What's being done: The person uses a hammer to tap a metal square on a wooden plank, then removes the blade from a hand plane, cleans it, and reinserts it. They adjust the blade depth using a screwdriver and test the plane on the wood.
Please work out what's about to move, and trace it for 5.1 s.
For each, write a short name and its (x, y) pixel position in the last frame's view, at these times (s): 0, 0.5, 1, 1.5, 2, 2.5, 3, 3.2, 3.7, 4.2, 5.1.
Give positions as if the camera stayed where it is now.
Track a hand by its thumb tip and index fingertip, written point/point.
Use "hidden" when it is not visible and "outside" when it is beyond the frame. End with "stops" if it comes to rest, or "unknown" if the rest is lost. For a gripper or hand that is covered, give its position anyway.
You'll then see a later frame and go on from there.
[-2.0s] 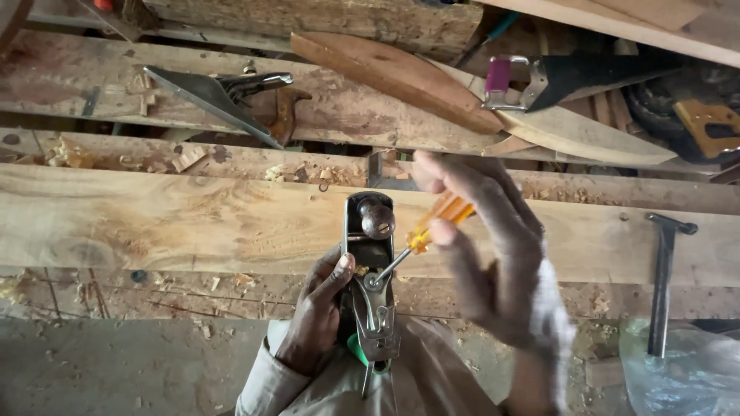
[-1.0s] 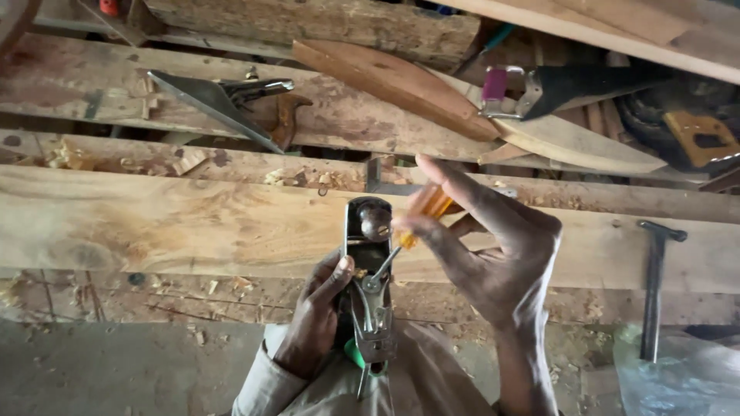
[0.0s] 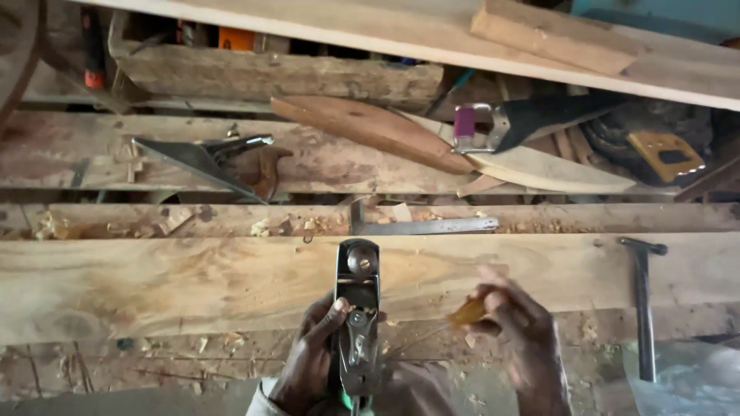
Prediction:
metal hand plane with green handle: (358, 324) (371, 311) (403, 236) (432, 185) (439, 183) (440, 186) (436, 189) (439, 187) (438, 183) stops
screwdriver with orange handle: (453, 321) (450, 312) (447, 302) (444, 292) (441, 292) (437, 340) (651, 299) (594, 305) (472, 247) (459, 236) (461, 243)
left hand: (348, 305)/(367, 297) (355, 287)/(379, 302) (348, 259)/(352, 230) (420, 137)/(430, 123) (443, 137)/(455, 107) (441, 207)/(422, 168) (445, 205)/(424, 168) (443, 211)/(426, 163) (443, 195)/(427, 160) (436, 196)/(422, 165) (434, 188)/(417, 163)
right hand: (496, 305)/(493, 274) (374, 255)/(377, 240) (456, 215)/(454, 226) (450, 227)/(440, 228) (451, 241)/(443, 233) (475, 312)/(453, 318) (611, 348)/(611, 318) (579, 326)/(564, 285) (471, 265)/(475, 232) (459, 248)/(457, 224) (463, 248)/(457, 232)

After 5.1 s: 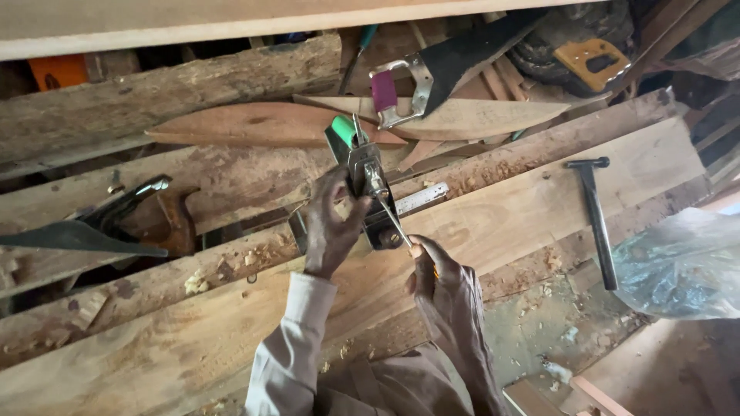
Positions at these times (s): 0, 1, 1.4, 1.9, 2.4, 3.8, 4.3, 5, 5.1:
screwdriver with orange handle: (414, 247) (405, 244) (406, 243) (404, 235) (412, 233) (408, 236) (407, 238) (408, 229) (413, 235)
left hand: (368, 194)/(343, 164) (371, 115)/(375, 131) (365, 112)/(372, 137) (360, 108)/(370, 133) (364, 193)/(347, 153) (375, 193)/(360, 172) (373, 192)/(363, 164) stops
right hand: (417, 253)/(407, 235) (408, 255)/(403, 228) (411, 250)/(402, 235) (400, 246)/(397, 226) (411, 243)/(405, 217) (401, 239)/(401, 217) (407, 242)/(399, 225) (411, 236)/(404, 225) (421, 238)/(411, 218)

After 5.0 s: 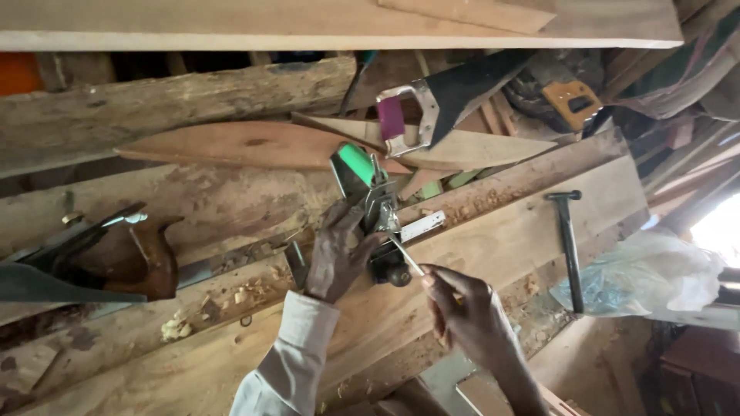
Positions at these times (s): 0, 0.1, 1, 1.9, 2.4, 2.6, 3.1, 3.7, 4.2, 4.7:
metal hand plane with green handle: (376, 216) (376, 218) (374, 216) (370, 213) (375, 218) (372, 216) (388, 226) (390, 217) (386, 223) (400, 222)
left hand: (385, 233)/(373, 198) (385, 234)/(372, 200) (385, 233)/(373, 196) (385, 232)/(373, 197) (382, 234)/(369, 203) (384, 234)/(370, 202) (384, 181)/(378, 145) (381, 141)/(401, 177) (384, 147)/(398, 179) (382, 148)/(403, 185)
right hand: (427, 286)/(415, 271) (432, 285)/(420, 262) (418, 292)/(412, 287) (425, 279)/(397, 275) (419, 286)/(404, 269) (432, 277)/(403, 276) (432, 293)/(421, 265) (426, 277)/(401, 262) (429, 293)/(409, 275) (422, 280)/(403, 279)

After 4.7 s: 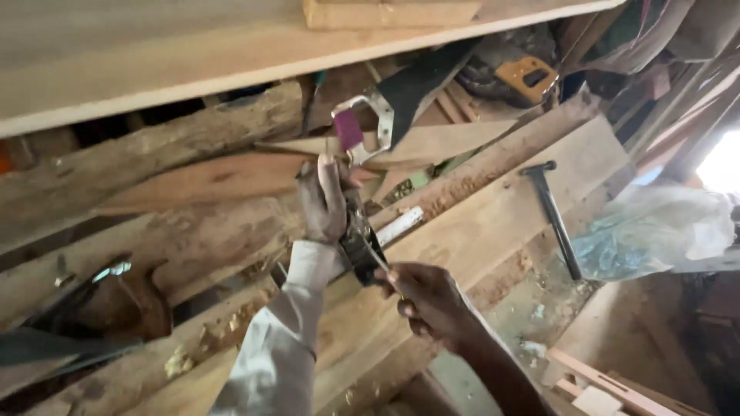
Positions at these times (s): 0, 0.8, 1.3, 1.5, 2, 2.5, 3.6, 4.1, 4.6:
metal hand plane with green handle: (353, 226) (346, 236) (346, 237) (345, 236) (345, 236) (345, 236) (346, 211) (337, 232) (337, 232)
screwdriver with orange handle: (388, 273) (386, 284) (387, 286) (387, 288) (390, 286) (389, 285) (390, 277) (429, 260) (453, 267)
left hand: (318, 161)/(352, 192) (335, 166)/(341, 182) (336, 164)/(341, 195) (336, 164)/(340, 194) (337, 164)/(341, 194) (336, 164)/(342, 191) (308, 152)/(335, 174) (363, 230)/(295, 182) (363, 229)/(331, 219)
right hand: (390, 278)/(375, 281) (395, 299)/(379, 272) (394, 300)/(381, 270) (394, 300)/(381, 270) (394, 293)/(380, 267) (391, 295)/(379, 266) (394, 280)/(384, 270) (436, 259)/(427, 241) (452, 274)/(443, 256)

